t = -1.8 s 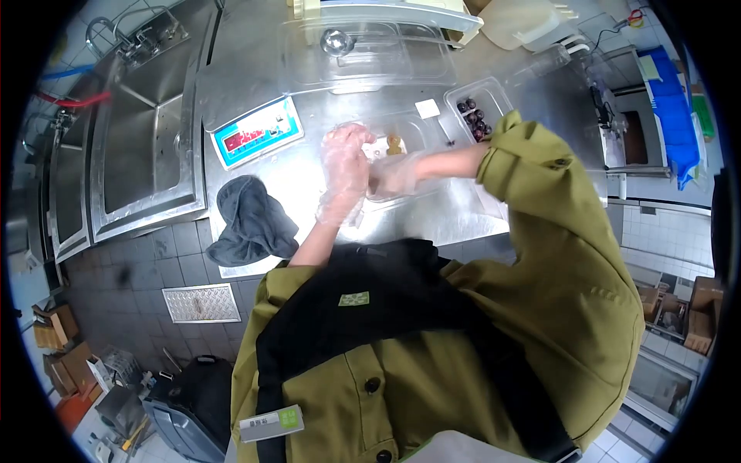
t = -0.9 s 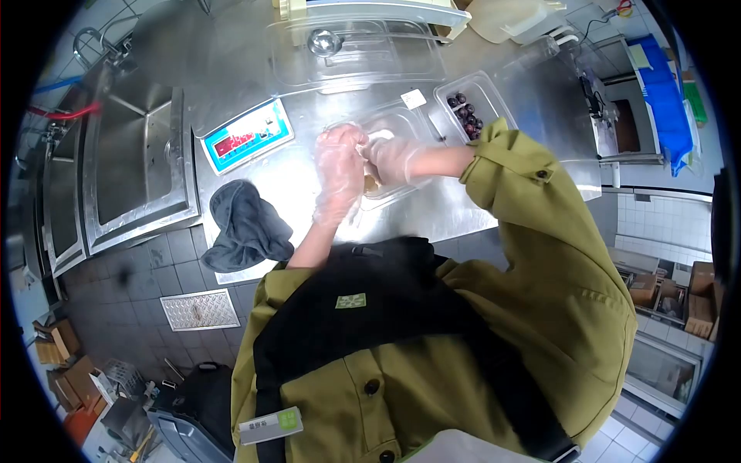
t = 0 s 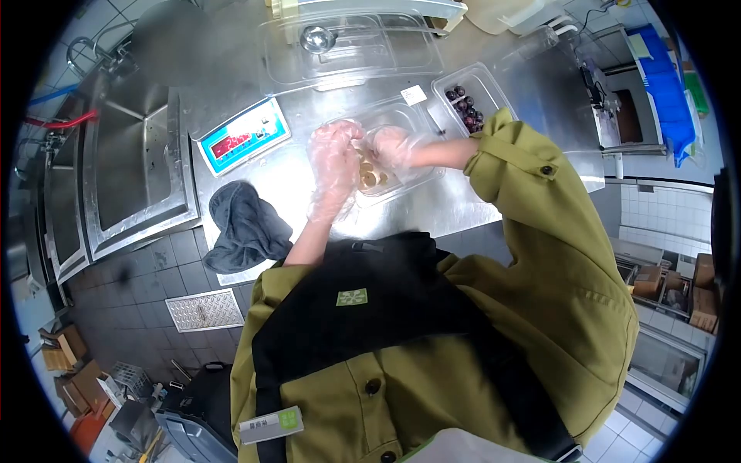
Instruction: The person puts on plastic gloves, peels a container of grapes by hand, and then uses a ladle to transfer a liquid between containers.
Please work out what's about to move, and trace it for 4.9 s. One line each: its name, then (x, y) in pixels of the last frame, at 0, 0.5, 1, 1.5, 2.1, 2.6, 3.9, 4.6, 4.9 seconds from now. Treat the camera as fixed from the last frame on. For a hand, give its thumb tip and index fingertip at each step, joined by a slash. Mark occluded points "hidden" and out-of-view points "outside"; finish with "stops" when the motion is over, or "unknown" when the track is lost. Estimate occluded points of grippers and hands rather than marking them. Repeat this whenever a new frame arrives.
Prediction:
right hand: (374, 162)/(371, 156) (370, 167)/(372, 164) (354, 179)/(355, 179) (365, 147)/(364, 152) (355, 140)/(355, 145) (340, 163)/(338, 156) (380, 158)/(381, 162) (358, 152)/(363, 148) (341, 158)/(340, 159)

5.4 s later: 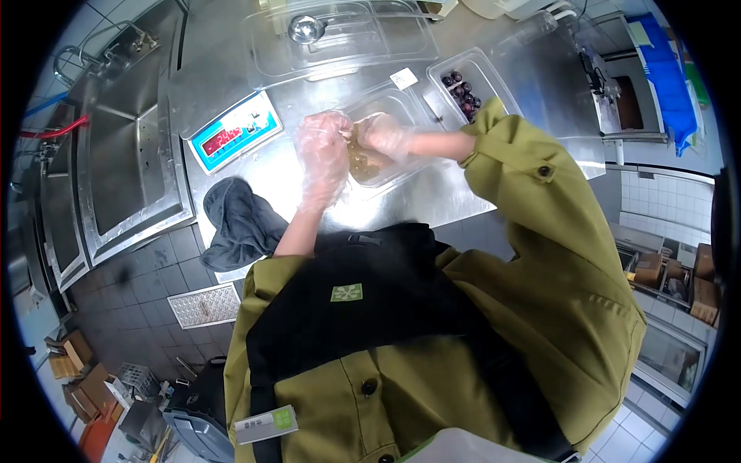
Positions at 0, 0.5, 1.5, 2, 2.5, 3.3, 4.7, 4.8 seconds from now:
square clear plastic container with white label: (381, 134) (383, 133) (382, 134) (387, 126) (384, 132) (346, 133) (79, 365) (75, 362)
long-handled steel ladle: (307, 30) (307, 30) (307, 30) (307, 30) (307, 30) (307, 30) (93, 370) (82, 364)
left hand: (334, 135)/(345, 126) (338, 132)/(349, 124) (331, 125)/(327, 107) (344, 132)/(344, 112) (333, 144)/(334, 120) (294, 160)/(289, 129) (98, 382)/(87, 379) (90, 376)/(81, 374)
right hand: (365, 152)/(369, 148) (352, 130)/(353, 141) (370, 132)/(372, 131) (367, 160)/(364, 154) (360, 152)/(358, 149) (339, 177)/(339, 176) (93, 378)/(91, 376) (79, 372)/(79, 367)

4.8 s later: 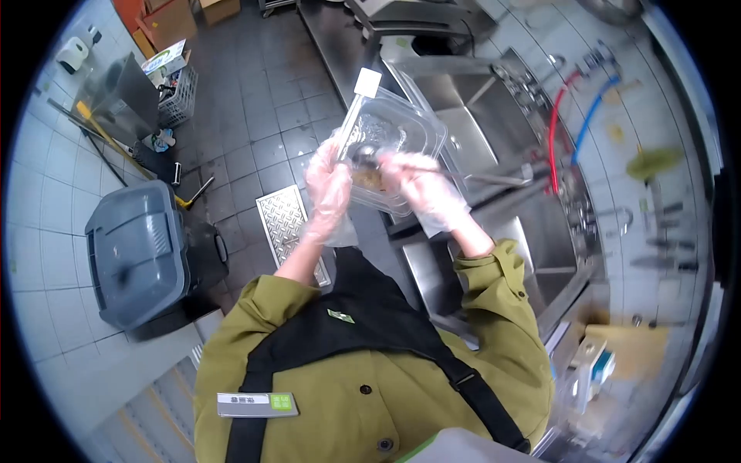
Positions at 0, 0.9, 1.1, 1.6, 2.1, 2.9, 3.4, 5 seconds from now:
square clear plastic container with white label: (388, 148) outside outside outside (95, 26) hidden hidden hidden
long-handled steel ladle: (368, 157) outside outside outside (98, 26) hidden hidden hidden
left hand: (344, 169)/(345, 135) outside outside outside (96, 27)/(93, 30) unknown
right hand: (390, 174)/(384, 161) outside outside outside (95, 22)/(96, 24) unknown

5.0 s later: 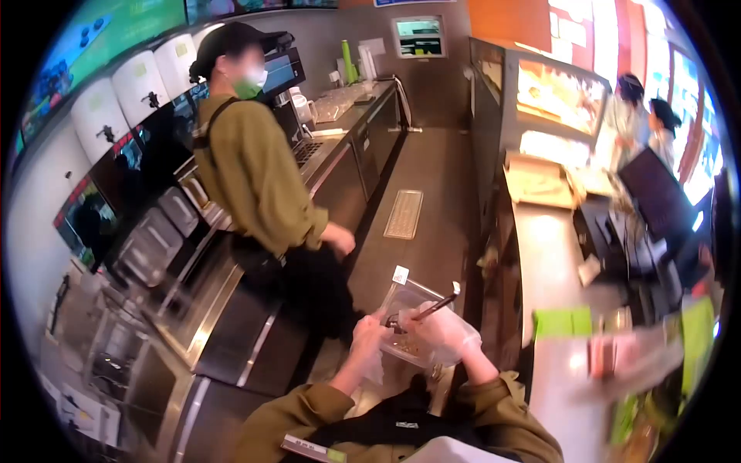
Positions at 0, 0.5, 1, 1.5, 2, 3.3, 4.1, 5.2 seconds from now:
square clear plastic container with white label: (415, 322) (432, 151) (406, 91) (384, 68) (353, 69) (359, 68) (355, 79) (415, 93)
long-handled steel ladle: (396, 323) (425, 137) (404, 83) (387, 62) (366, 72) (365, 75) (361, 67) (417, 93)
left hand: (389, 328)/(387, 316) (424, 159)/(420, 154) (400, 93)/(399, 92) (380, 70)/(378, 71) (351, 71)/(349, 70) (364, 72)/(365, 69) (359, 79)/(358, 79) (422, 91)/(424, 92)
right hand: (411, 319)/(410, 319) (434, 130)/(438, 136) (409, 80)/(410, 83) (396, 58)/(395, 60) (369, 67)/(369, 69) (363, 71)/(364, 73) (360, 64)/(360, 65) (360, 70)/(357, 73)

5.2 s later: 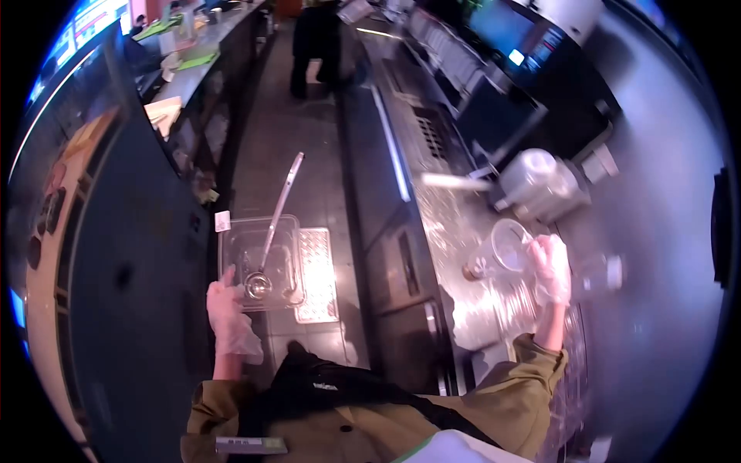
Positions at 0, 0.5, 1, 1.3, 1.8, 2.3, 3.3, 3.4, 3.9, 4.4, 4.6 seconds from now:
square clear plastic container with white label: (261, 263) (229, 91) (244, 28) (276, 10) outside outside outside outside outside outside outside
long-handled steel ladle: (258, 284) (227, 103) (240, 34) (272, 14) outside outside outside outside outside outside outside
clear plastic cup: (500, 250) (293, 79) (268, 26) (323, 14) (354, 4) outside hidden hidden hidden hidden hidden
left hand: (238, 289)/(232, 281) (213, 103)/(210, 100) (233, 30)/(233, 31) (266, 12)/(265, 11) outside outside outside outside outside outside outside
right hand: (529, 242)/(530, 250) (300, 64)/(306, 70) (272, 18)/(273, 21) (324, 9)/(326, 10) (354, 1)/(355, 3) outside outside outside (359, 4)/(358, 4) (395, 8)/(394, 8) (410, 13)/(411, 14)

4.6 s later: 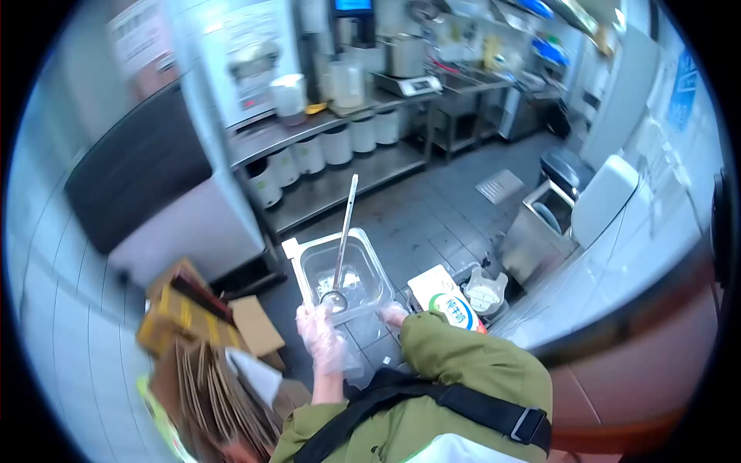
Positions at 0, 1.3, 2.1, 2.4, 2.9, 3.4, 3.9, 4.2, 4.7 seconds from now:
square clear plastic container with white label: (339, 275) (516, 83) (528, 75) (525, 73) (508, 65) stops
long-handled steel ladle: (333, 301) (513, 90) (526, 83) (521, 82) (499, 72) (495, 72) (505, 65) stops
left hand: (330, 306)/(320, 306) (509, 81)/(508, 82) (525, 76)/(524, 76) (522, 73)/(520, 72) (503, 63)/(501, 63) (499, 62)/(495, 63) (518, 66)/(516, 66) (526, 69)/(526, 70) (527, 71)/(527, 72)
right hand: (383, 315)/(382, 313) (530, 140)/(529, 140) (544, 76)/(544, 78) (534, 78)/(533, 79) (526, 73)/(526, 76) (524, 76)/(525, 77) (521, 79)/(520, 79) (527, 70)/(526, 70) (527, 72)/(527, 72)

